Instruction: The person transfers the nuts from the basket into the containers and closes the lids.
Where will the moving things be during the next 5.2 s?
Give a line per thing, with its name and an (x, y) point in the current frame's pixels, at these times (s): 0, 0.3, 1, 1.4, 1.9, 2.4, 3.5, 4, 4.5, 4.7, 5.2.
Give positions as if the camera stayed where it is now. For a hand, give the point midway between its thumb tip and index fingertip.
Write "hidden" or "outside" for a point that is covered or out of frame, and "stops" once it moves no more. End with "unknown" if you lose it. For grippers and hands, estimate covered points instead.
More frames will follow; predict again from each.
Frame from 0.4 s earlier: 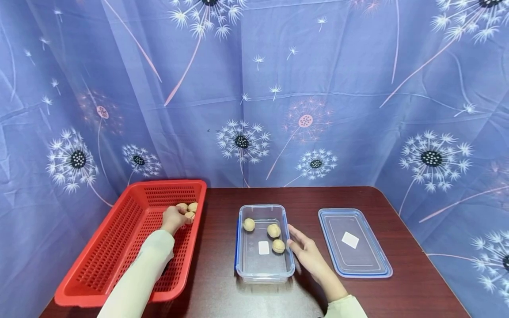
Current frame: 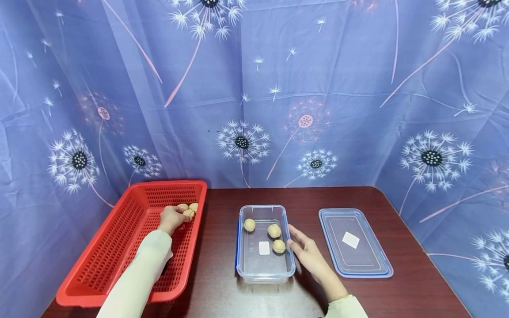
tan walnut: (188, 214) (184, 210) (185, 193) (192, 188) (205, 180) (225, 184) (262, 227) (265, 233) (262, 235) (261, 236) (257, 237)
left hand: (190, 215) (186, 211) (188, 193) (195, 188) (208, 180) (228, 185) (266, 230) (269, 237) (267, 232) (266, 227) (259, 196)

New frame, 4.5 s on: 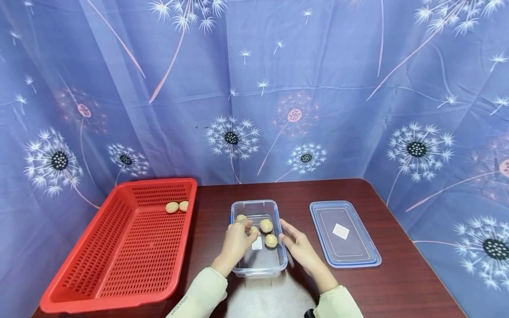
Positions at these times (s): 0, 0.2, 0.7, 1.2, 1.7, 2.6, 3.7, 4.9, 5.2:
tan walnut: (172, 208) (172, 208) (172, 208) (172, 208) (172, 208) (172, 208) (173, 208) (170, 202) (172, 196)
left hand: (258, 228) (257, 222) (249, 192) (211, 173) (181, 179) (169, 204) (173, 210) (172, 204) (174, 198)

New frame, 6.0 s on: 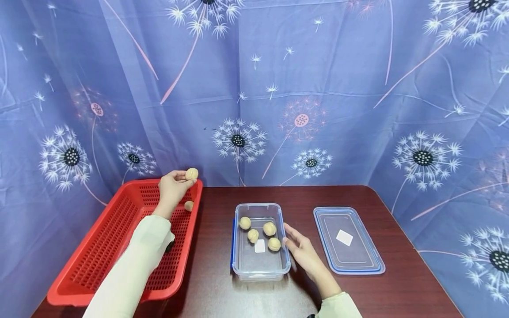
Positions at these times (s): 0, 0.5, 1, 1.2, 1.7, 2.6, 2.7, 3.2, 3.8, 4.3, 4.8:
tan walnut: (192, 174) (210, 169) (230, 171) (239, 176) (253, 195) (261, 213) (261, 213) (264, 213) (261, 223) stops
left hand: (194, 177) (212, 172) (233, 174) (242, 180) (255, 198) (263, 216) (263, 217) (267, 216) (264, 210) (248, 184) (210, 169)

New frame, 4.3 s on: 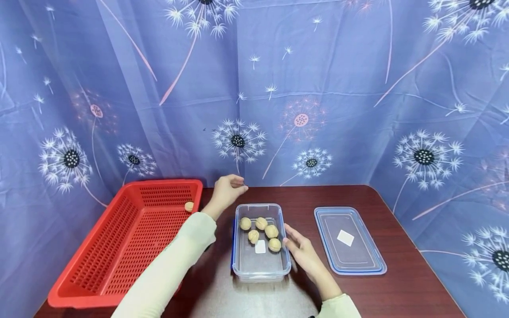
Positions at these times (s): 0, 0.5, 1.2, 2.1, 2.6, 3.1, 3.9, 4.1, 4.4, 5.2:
tan walnut: (189, 207) (189, 207) (189, 207) (189, 206) (190, 206) (190, 206) (186, 199) (185, 197) (184, 192) (195, 173)
left hand: (248, 184) (210, 169) (182, 195) (190, 206) (190, 209) (191, 208) (188, 200) (186, 198) (185, 194) (197, 174)

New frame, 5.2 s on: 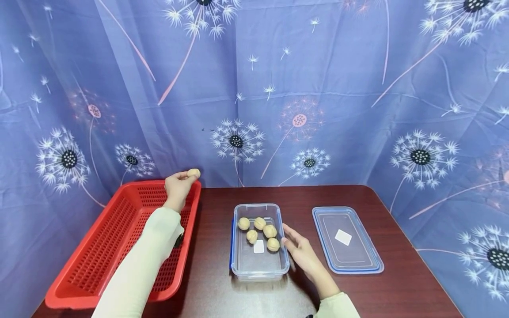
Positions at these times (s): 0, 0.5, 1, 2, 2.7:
tan walnut: (194, 173) (205, 164) (235, 163) (260, 207) (262, 227)
left hand: (196, 174) (209, 164) (239, 163) (262, 208) (263, 229)

